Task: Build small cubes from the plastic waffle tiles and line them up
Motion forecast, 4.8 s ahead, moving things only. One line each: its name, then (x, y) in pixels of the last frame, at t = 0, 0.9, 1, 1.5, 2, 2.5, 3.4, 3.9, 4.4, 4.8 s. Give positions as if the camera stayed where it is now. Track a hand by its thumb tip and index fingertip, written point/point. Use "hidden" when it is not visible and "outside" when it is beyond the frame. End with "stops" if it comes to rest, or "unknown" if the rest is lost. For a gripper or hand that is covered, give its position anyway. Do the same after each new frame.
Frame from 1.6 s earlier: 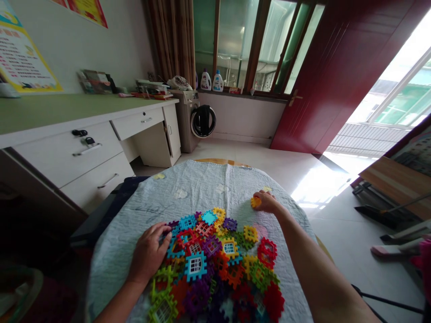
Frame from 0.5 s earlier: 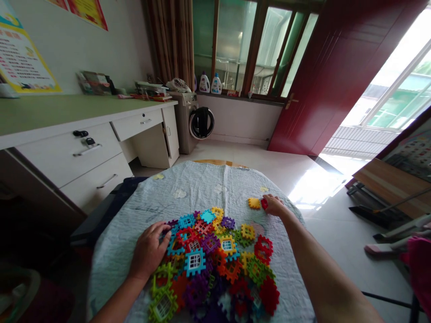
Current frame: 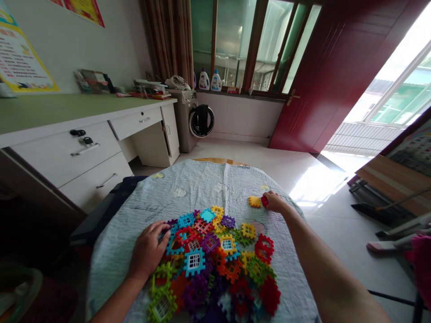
red waffle tile with round hole: (265, 245) (265, 245) (265, 245) (265, 245) (265, 245) (265, 245) (268, 232) stops
red waffle tile with round hole: (263, 255) (263, 255) (263, 255) (263, 255) (263, 255) (263, 255) (263, 255) (265, 241) stops
right hand: (268, 207)/(263, 200) (257, 208)/(252, 194) (259, 211)/(254, 197) (264, 243)/(258, 227) (252, 239)/(246, 228) (262, 231)/(259, 223) (269, 233)/(267, 225) (267, 247)/(264, 247) (265, 249)/(266, 238) (269, 248)/(266, 242)

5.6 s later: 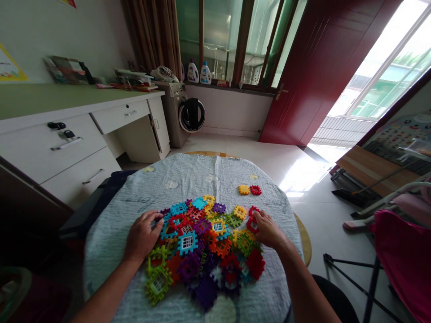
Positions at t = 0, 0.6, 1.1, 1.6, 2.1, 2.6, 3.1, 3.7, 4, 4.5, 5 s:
red waffle tile with round hole: (254, 213) (255, 214) (255, 212) (253, 211) (259, 191) (254, 188) stops
red waffle tile with round hole: (253, 224) (256, 215) (255, 213) (253, 212) (259, 191) (254, 188) (255, 189) hidden hidden hidden hidden
right hand: (259, 235)/(252, 222) (259, 226)/(256, 214) (259, 220)/(256, 209) (252, 216)/(254, 211) (259, 196)/(257, 188) (257, 193)/(253, 185) (258, 194)/(253, 187) (252, 203)/(248, 192) (234, 225)/(228, 215) (217, 224)/(217, 217) (207, 240)/(201, 227)

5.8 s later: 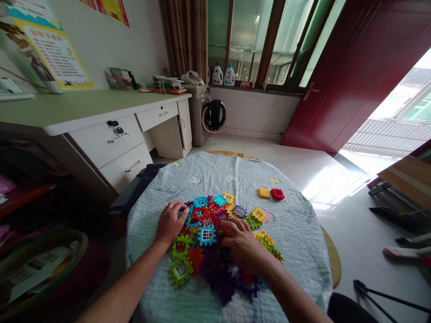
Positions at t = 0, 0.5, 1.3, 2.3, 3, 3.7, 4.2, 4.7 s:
purple waffle tile: (239, 212) (239, 212) (243, 212) (244, 204) (250, 200) (254, 191) stops
right hand: (230, 252)/(221, 252) (242, 221)/(239, 213) (245, 217)/(245, 201) (242, 209)/(243, 198) (250, 205)/(249, 193) (255, 197)/(253, 182) (259, 189)/(258, 174) (254, 199)/(248, 185)

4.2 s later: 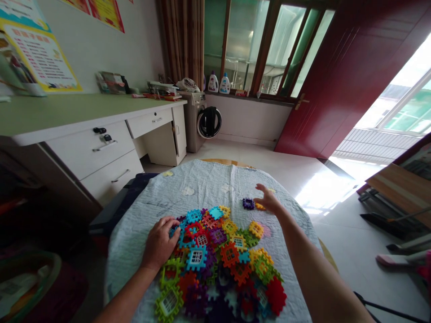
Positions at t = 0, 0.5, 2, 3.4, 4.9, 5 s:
yellow waffle tile with white window: hidden hidden hidden (240, 243) (263, 216) (265, 212)
yellow waffle tile with hole: (256, 230) (256, 230) (256, 230) (256, 230) (263, 218) (265, 213)
right hand: (255, 200)/(254, 185) (250, 211)/(244, 196) (269, 200)/(267, 192) (238, 251)/(234, 235) (261, 218)/(266, 209) (262, 213)/(267, 204)

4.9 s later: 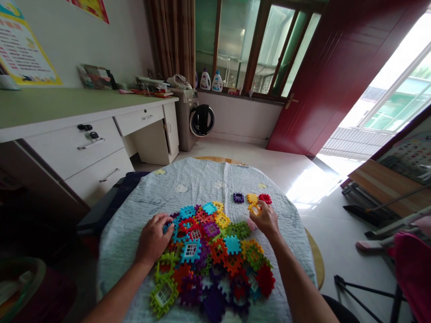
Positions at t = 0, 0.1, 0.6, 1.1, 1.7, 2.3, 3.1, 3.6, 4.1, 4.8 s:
yellow waffle tile with white window: (255, 209) (256, 205) (250, 213) (249, 216) (252, 197) stops
yellow waffle tile with hole: (255, 211) (256, 207) (250, 215) (249, 217) (252, 198) (252, 199) hidden hidden hidden hidden
solid light blue waffle tile: (209, 208) (209, 208) (209, 208) (209, 208) (209, 208) (209, 208) (209, 208) (210, 208) (211, 213) (212, 221)
left hand: (172, 223)/(172, 222) (172, 223)/(172, 222) (172, 223)/(172, 222) (172, 224)/(172, 222) (172, 224)/(172, 222) (172, 224)/(173, 222) (172, 220)/(173, 221) (208, 209)/(206, 200) (221, 219)/(222, 215) (169, 216)/(167, 213)
right hand: (253, 212)/(257, 203) (253, 206)/(258, 198) (251, 216)/(249, 205) (251, 223)/(245, 214) (252, 204)/(250, 194) (253, 203)/(249, 189) (245, 242)/(237, 229) (247, 230)/(243, 225) (244, 229)/(240, 223) (248, 223)/(249, 222)

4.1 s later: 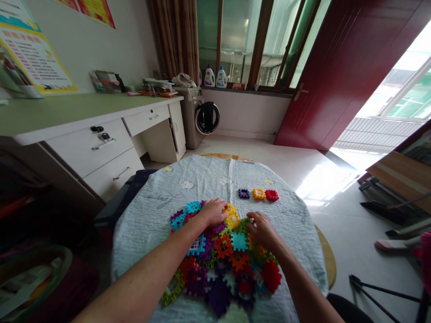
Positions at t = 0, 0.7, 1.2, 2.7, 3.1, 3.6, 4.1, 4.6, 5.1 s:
green waffle tile: (247, 224) (253, 222) (252, 222) (251, 222) (250, 225) (249, 225) (249, 215) (228, 192) (228, 192)
left hand: (226, 214)/(227, 210) (175, 211)/(174, 208) (173, 212)/(172, 211) stops
right hand: (250, 224)/(245, 219) (253, 219)/(254, 218) (253, 220)/(252, 219) (259, 228)/(249, 212) (259, 235)/(244, 219) (257, 237)/(246, 218) (252, 224)/(247, 212) (231, 198)/(229, 188) (231, 199)/(228, 190)

